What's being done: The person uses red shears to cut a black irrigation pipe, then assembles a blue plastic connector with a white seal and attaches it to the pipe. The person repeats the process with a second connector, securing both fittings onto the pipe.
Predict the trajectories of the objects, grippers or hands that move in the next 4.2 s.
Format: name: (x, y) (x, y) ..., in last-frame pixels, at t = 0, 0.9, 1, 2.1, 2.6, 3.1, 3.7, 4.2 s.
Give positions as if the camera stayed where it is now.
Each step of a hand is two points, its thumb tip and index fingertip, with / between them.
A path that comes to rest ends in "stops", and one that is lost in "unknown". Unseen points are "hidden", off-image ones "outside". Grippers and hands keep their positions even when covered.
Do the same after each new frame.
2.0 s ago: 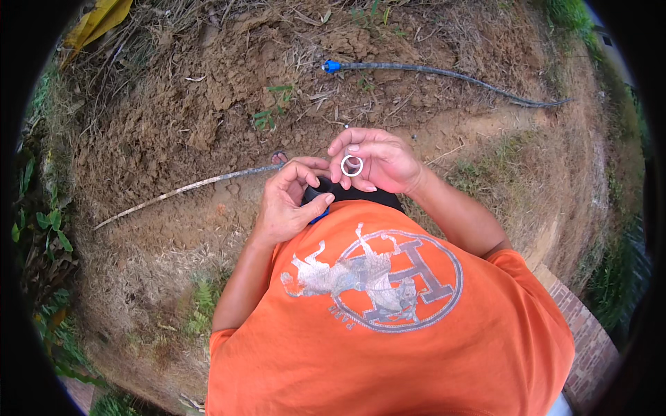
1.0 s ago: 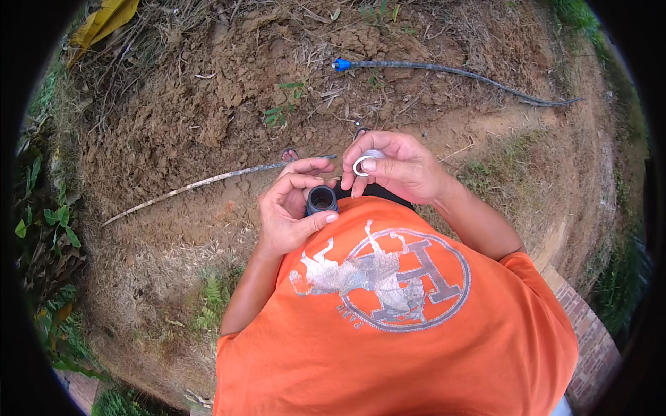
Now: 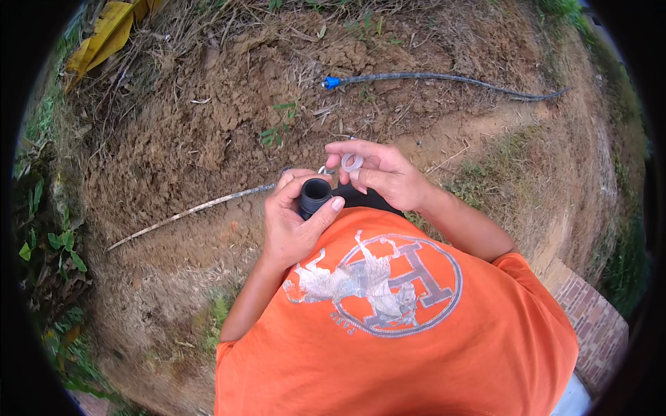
black pipe connector with blue cap: (315, 198) (334, 207) (334, 207) (330, 192) (332, 189) (331, 188) (331, 190) (327, 181)
translucent white seal: (352, 161) (344, 193) (344, 194) (335, 182) (336, 180) (337, 179) (339, 181) (340, 165)
left hand: (338, 201)/(328, 181) (352, 210)/(339, 191) (353, 211)/(339, 191) (345, 195)/(332, 176) (339, 191)/(332, 176) (355, 194)/(347, 176) (349, 189)/(344, 166) (343, 180)/(333, 156)
right hand: (354, 172)/(334, 150) (342, 182)/(337, 182) (341, 182)/(336, 183) (340, 213)/(336, 172) (343, 212)/(341, 172) (352, 197)/(337, 164) (349, 193)/(342, 175) (349, 171)/(340, 163)

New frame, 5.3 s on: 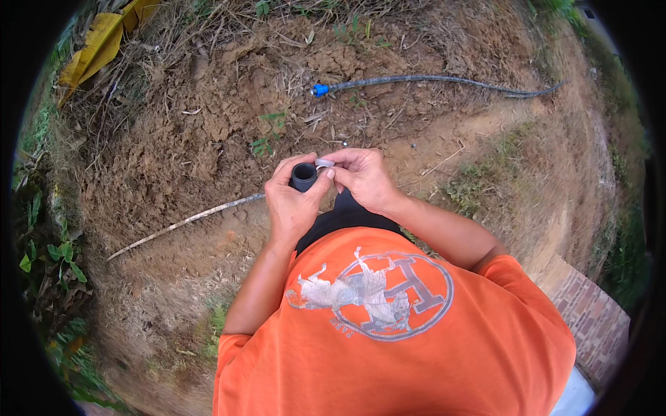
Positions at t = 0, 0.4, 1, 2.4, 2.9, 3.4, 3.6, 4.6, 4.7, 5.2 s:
black pipe connector with blue cap: (303, 177) (302, 164) (305, 151) (305, 119) (305, 121) (309, 116) (309, 114) (329, 110) (336, 111) (390, 96)
white plastic grip ring: hidden hidden (326, 90) (316, 100) (317, 102) (318, 100) (317, 101) (349, 105) (357, 104) (406, 91)
translucent white seal: (325, 163) (319, 154) hidden (308, 110) (308, 111) (312, 107) (313, 106) (342, 105) (350, 105) (404, 90)
blue connector nut: (321, 90) (321, 90) (321, 90) hidden hidden hidden (320, 100) (354, 103) (362, 101) (411, 90)
black irrigation pipe: (436, 78) (436, 78) (436, 78) (430, 81) (431, 81) (429, 81) (430, 81) (448, 85) (454, 84) (476, 85)
left hand: (323, 170)/(312, 160) (320, 153)/(311, 146) (311, 140)/(307, 136) (311, 112)/(305, 108) (311, 112)/(305, 109) (316, 107)/(310, 104) (318, 107)/(313, 103) (345, 108)/(338, 101) (354, 111)/(347, 103) (408, 100)/(397, 88)
right hand: (326, 168)/(318, 162) (323, 155)/(316, 146) (325, 89)/(321, 87) (319, 104)/(314, 99) (320, 104)/(314, 100) (317, 105)/(313, 100) (319, 105)/(315, 100) (356, 115)/(345, 100) (361, 116)/(352, 100) (411, 107)/(404, 85)

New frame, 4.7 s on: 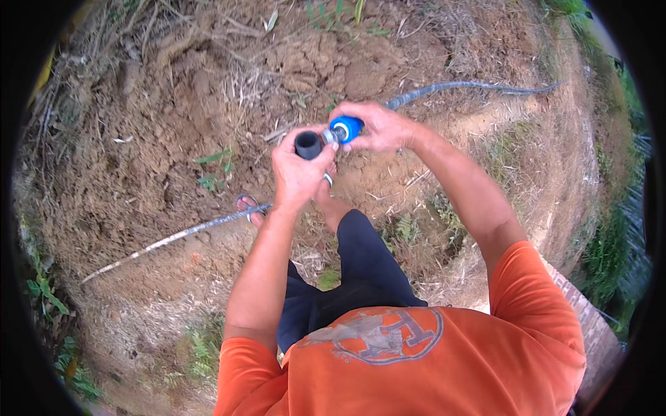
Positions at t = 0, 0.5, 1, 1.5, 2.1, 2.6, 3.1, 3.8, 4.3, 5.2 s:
black pipe connector with blue cap: (308, 146) (407, 160) (462, 162) (470, 142) (469, 150) (506, 151) (487, 139) (467, 135) (489, 175) (538, 177)
white plastic grip ring: (340, 132) (429, 141) (470, 129) (466, 105) (487, 144) (504, 135) (485, 130) hidden hidden hidden
translucent white seal: (329, 136) (430, 148) (483, 139) (485, 114) (488, 151) (518, 148) (498, 141) (471, 157) (503, 161) (544, 169)
blue connector nut: (348, 128) (435, 138) (471, 126) (466, 105) (486, 141) (502, 132) (481, 127) (453, 148) (473, 142) (506, 141)
black irrigation pipe: (458, 84) (556, 120) (589, 157) (588, 163) (597, 174) (596, 177) (588, 173) (585, 178) (592, 180) (594, 191)
left hand: (335, 147)/(325, 133) (434, 165)/(421, 143) (482, 165)/(478, 137) (477, 143)/(479, 129) (482, 159)/(480, 146) (512, 156)/(516, 144) (497, 151)/(490, 138) (471, 155)/(464, 154) (499, 168)/(501, 158) (533, 181)/(545, 171)
right hand: (346, 153)/(333, 126) (432, 167)/(428, 130) (463, 154)/(471, 114) (454, 134)/(467, 94) (481, 180)/(484, 129) (523, 140)/(495, 126) (503, 130)/(482, 120) (476, 144)/(460, 139) (506, 129)/(475, 131) (540, 131)/(500, 136)

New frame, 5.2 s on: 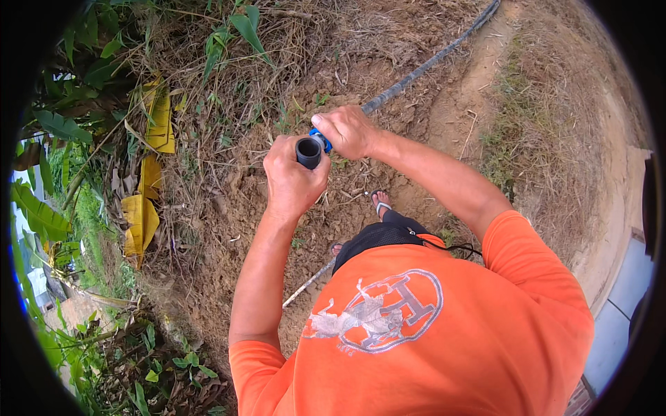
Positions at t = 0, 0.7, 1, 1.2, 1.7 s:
black pipe connector with blue cap: (308, 153) (303, 156) (302, 143) (307, 144) (298, 140)
translucent white seal: (317, 141) (319, 138) (321, 129) (320, 125) (316, 124)
blue connector nut: (322, 139) (325, 132) (328, 125) (326, 122) (323, 119)
left hand: (320, 151)/(310, 146) (320, 148)/(311, 136) (317, 143)/(312, 123) (319, 144)/(314, 122) (322, 139)/(308, 126)
right hand: (315, 122)/(328, 135) (317, 109)/(328, 129) (317, 100)/(336, 124) (315, 97)/(334, 120) (312, 95)/(331, 118)

